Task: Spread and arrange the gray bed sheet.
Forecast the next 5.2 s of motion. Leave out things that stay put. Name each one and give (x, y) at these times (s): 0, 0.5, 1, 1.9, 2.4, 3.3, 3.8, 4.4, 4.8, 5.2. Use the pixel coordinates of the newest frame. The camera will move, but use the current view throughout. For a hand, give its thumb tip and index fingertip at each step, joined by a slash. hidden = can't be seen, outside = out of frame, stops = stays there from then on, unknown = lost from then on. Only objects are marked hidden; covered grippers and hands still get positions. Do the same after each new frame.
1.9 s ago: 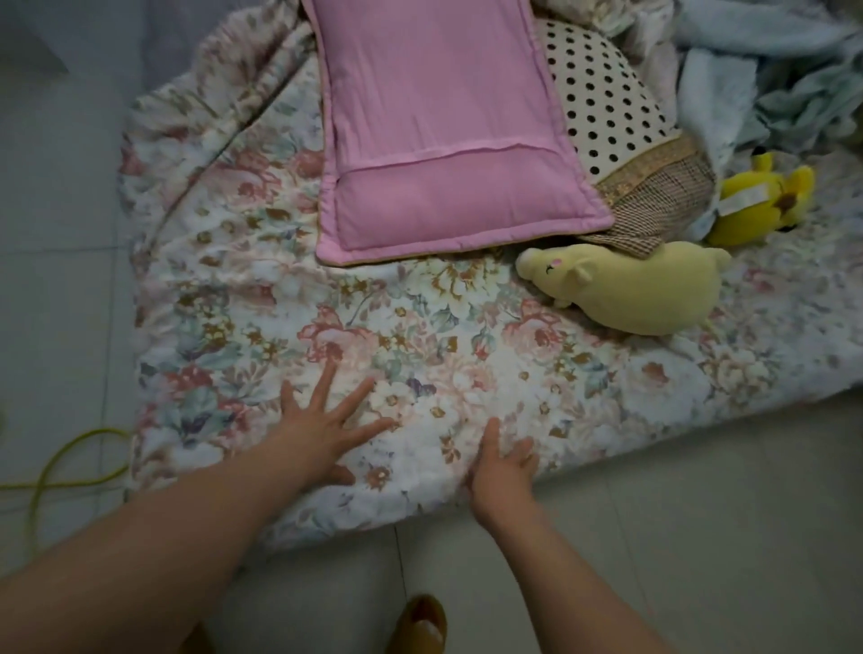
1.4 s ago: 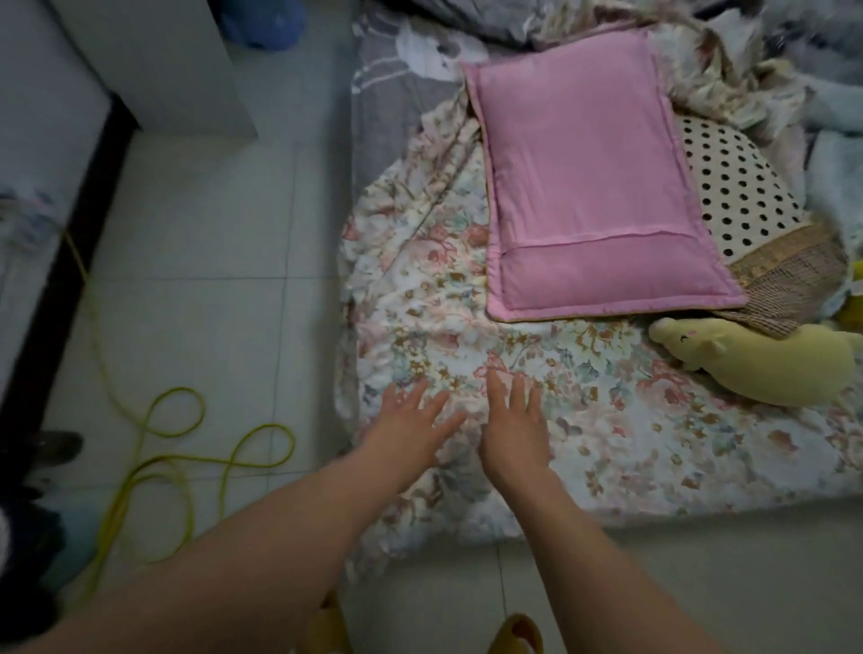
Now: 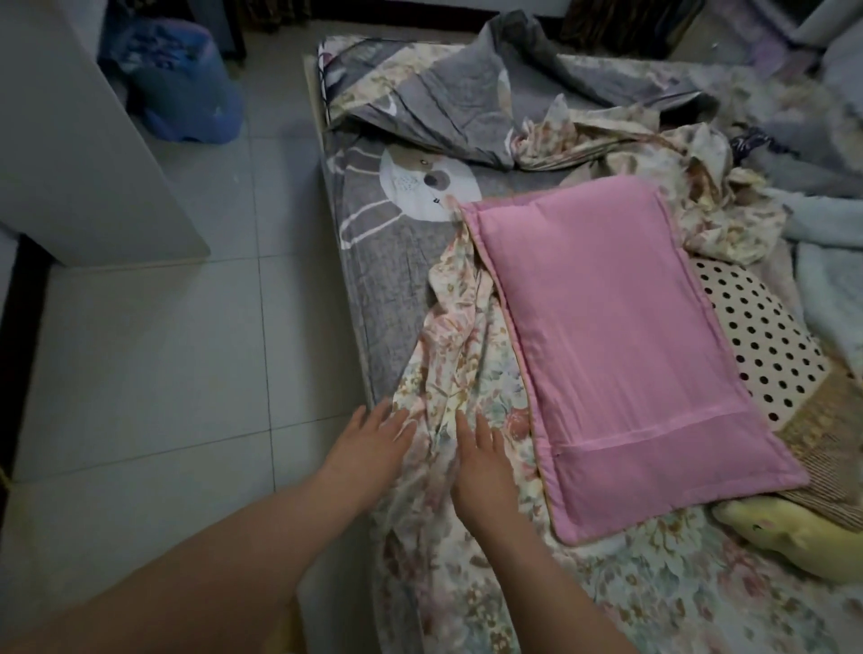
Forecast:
gray rabbit-print bed sheet: (445, 155) (445, 155) (445, 155) (445, 155) (486, 127) (483, 84) (450, 104) (455, 128) (505, 65) (505, 65)
floral sheet: (519, 438) (479, 383) (491, 400) (609, 188) stops
left hand: (398, 448)/(417, 403) (401, 368)/(424, 326) (404, 293)/(429, 270) (391, 115)/(410, 102) (390, 73)/(411, 62) outside/(412, 4) (319, 16)/(299, 26) (328, 59)/(342, 47) outside outside
right hand: (469, 467)/(462, 401) (449, 360)/(468, 327) (437, 292)/(447, 272) (413, 132)/(424, 113) (436, 105)/(457, 111) (369, 10)/(376, 18) (314, 54)/(318, 37) (320, 77)/(325, 72) outside outside

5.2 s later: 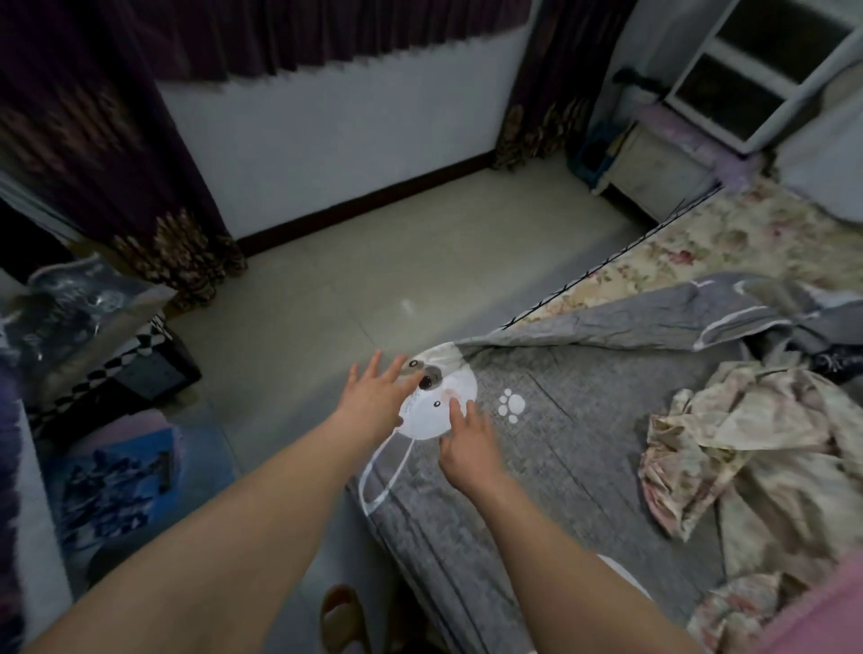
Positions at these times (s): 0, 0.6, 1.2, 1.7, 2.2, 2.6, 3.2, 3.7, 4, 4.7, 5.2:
gray rabbit-print bed sheet: (566, 445) (566, 445) (566, 445) (566, 445) (566, 445) (566, 445) (566, 445) (668, 376) (657, 352) (725, 330) (751, 287)
left hand: (401, 415)/(421, 363) (407, 332)/(440, 306) (436, 257)/(477, 239) (452, 216)/(494, 207) (474, 173)/(514, 164) (512, 174)/(548, 164) (588, 233)/(620, 234) (602, 277)/(626, 281) (601, 280)/(626, 290) (628, 269)/(628, 276) (658, 229)/(659, 231)
right hand: (449, 432)/(458, 394) (478, 367)/(504, 342) (490, 306)/(524, 290) (488, 257)/(527, 247) (499, 220)/(536, 220) (536, 232)/(569, 235) (591, 279)/(614, 283) (593, 312)/(608, 340) (568, 275)/(568, 279) (656, 291)/(658, 308) (672, 230)/(681, 230)

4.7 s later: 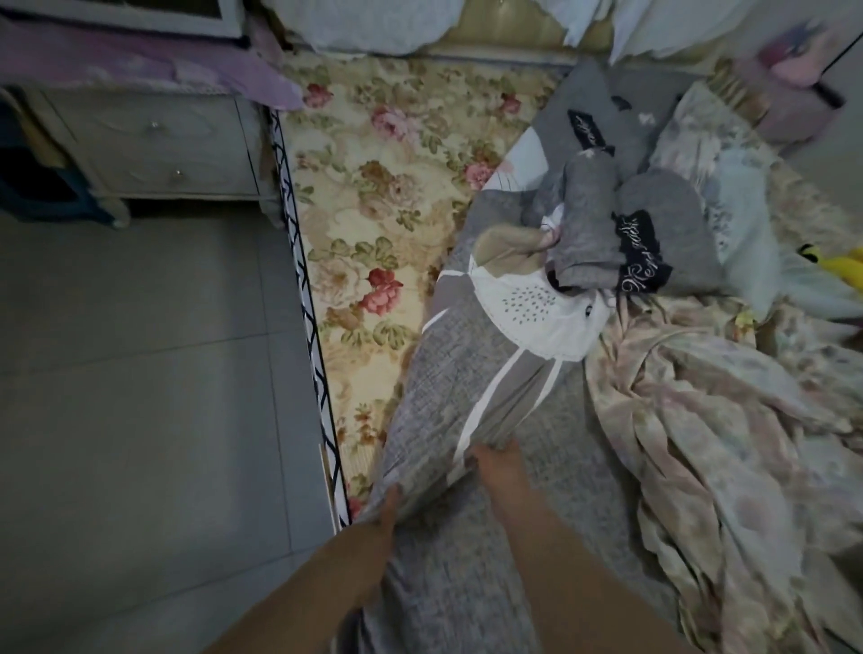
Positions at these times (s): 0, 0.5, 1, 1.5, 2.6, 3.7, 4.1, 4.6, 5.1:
gray rabbit-print bed sheet: (546, 357) (532, 304) (529, 257) (492, 212) (492, 208) (436, 121) (437, 191) stops
left hand: (425, 515)/(417, 485) (351, 354)/(346, 342) (347, 231)/(368, 225) (327, 252)/(319, 263) (336, 174)/(343, 120) (276, 23)/outside (283, 89)/(282, 53) (286, 171)/(287, 138) (274, 230)/(279, 188)
right hand: (463, 440)/(483, 441) (375, 342)/(377, 315) (404, 278)/(401, 271) (340, 168)/(328, 148) (410, 152)/(411, 158) (297, 27)/(303, 11) (315, 82)/(317, 54) (304, 162)/(307, 137) (285, 221)/(280, 200)

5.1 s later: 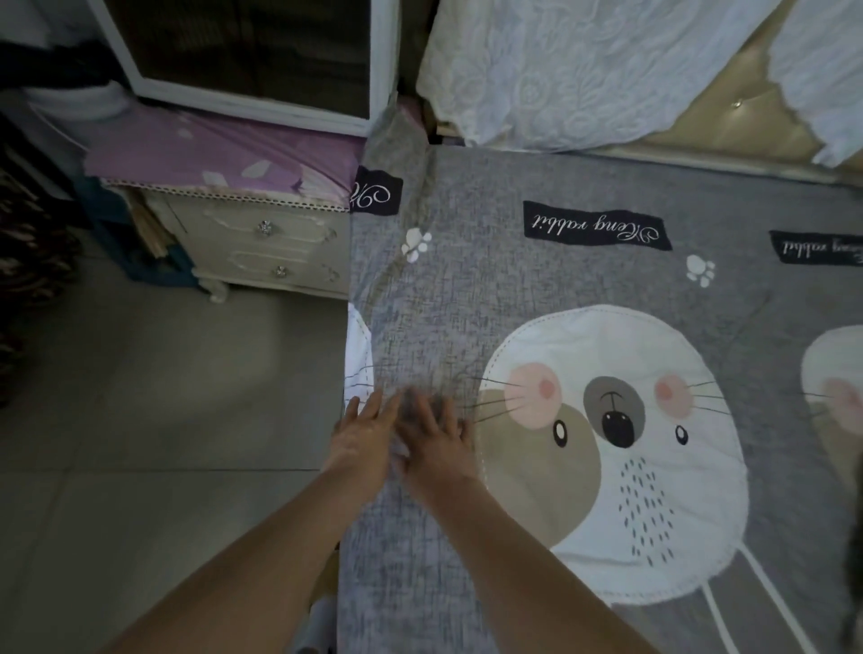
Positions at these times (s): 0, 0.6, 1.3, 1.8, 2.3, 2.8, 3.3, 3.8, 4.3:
gray rabbit-print bed sheet: (600, 391) (603, 467) (604, 508) (597, 410) (597, 410) (597, 410) (527, 234) (518, 201) (535, 215)
left hand: (372, 452)/(391, 387) (360, 595)/(374, 522) (375, 634)/(431, 556) (374, 549)/(425, 478) (342, 343)/(382, 289) (387, 240)/(414, 198) (416, 183)/(426, 152) (438, 173)/(441, 155) (438, 190)/(425, 164)
right hand: (389, 453)/(388, 408) (405, 634)/(423, 567) outside (463, 593)/(475, 516) (435, 371)/(450, 320) (453, 270)/(461, 221) (450, 179)/(458, 166) (493, 150)/(490, 144) (455, 171)/(455, 145)

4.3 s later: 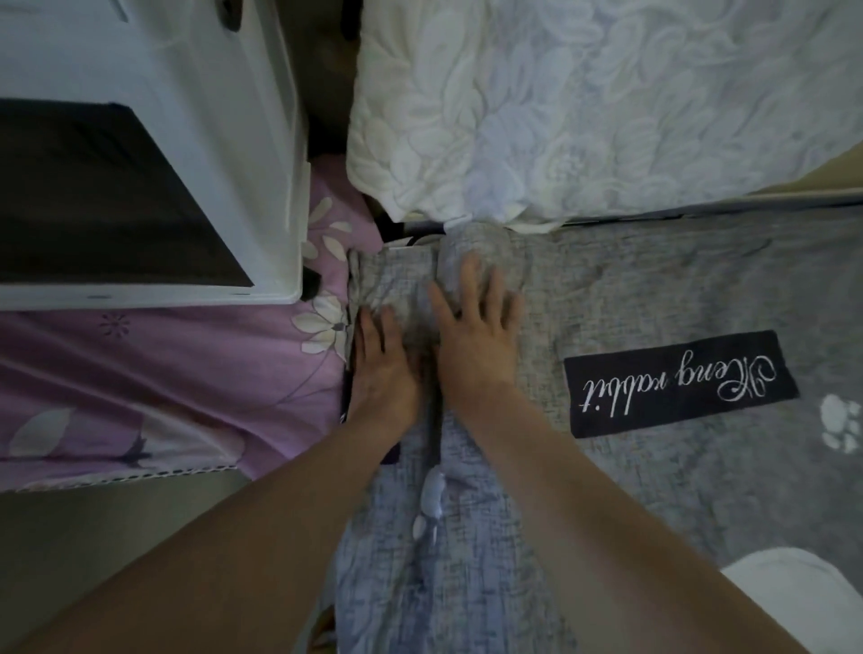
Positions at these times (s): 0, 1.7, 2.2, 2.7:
gray rabbit-print bed sheet: (600, 425) (629, 480) (566, 467) (580, 446)
right hand: (439, 327)/(433, 272) (355, 503)/(360, 511) (314, 499)/(312, 492) (367, 397)/(361, 393)

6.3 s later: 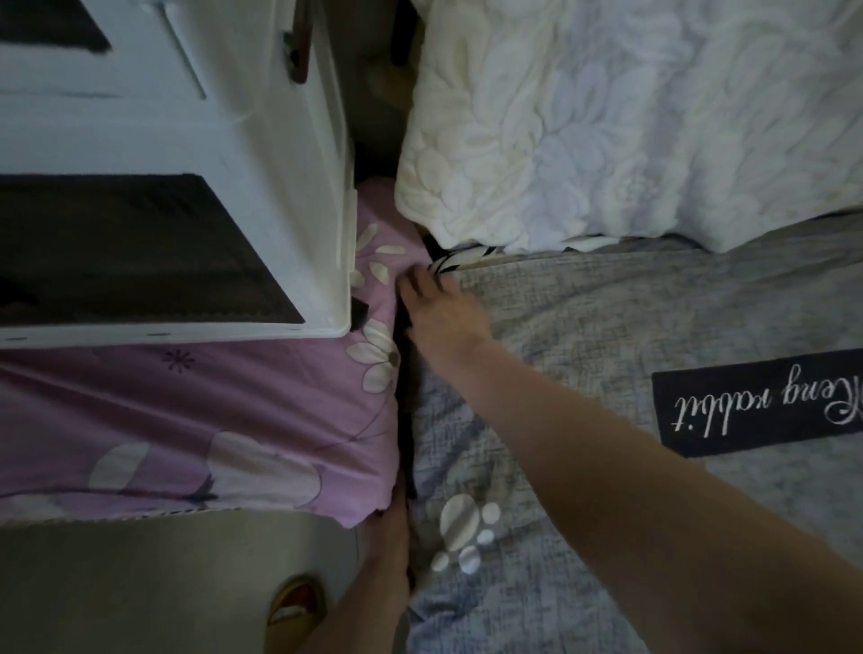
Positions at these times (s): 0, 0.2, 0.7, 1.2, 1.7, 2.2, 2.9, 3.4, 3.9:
gray rabbit-print bed sheet: (634, 438) (618, 442) (623, 441) (668, 461) (694, 491) stops
left hand: (394, 465)/(388, 482) (414, 504)/(419, 510) (398, 493)/(397, 504) (433, 521)/(415, 503) (541, 545)/(557, 497) (594, 354)/(604, 312) outside/(655, 570) outside outside
right hand: (418, 318)/(412, 279) (423, 280)/(417, 274) (450, 325)/(455, 288) (569, 410)/(597, 358) (604, 556)/(584, 482) (617, 374)/(638, 338) outside/(692, 568) outside outside

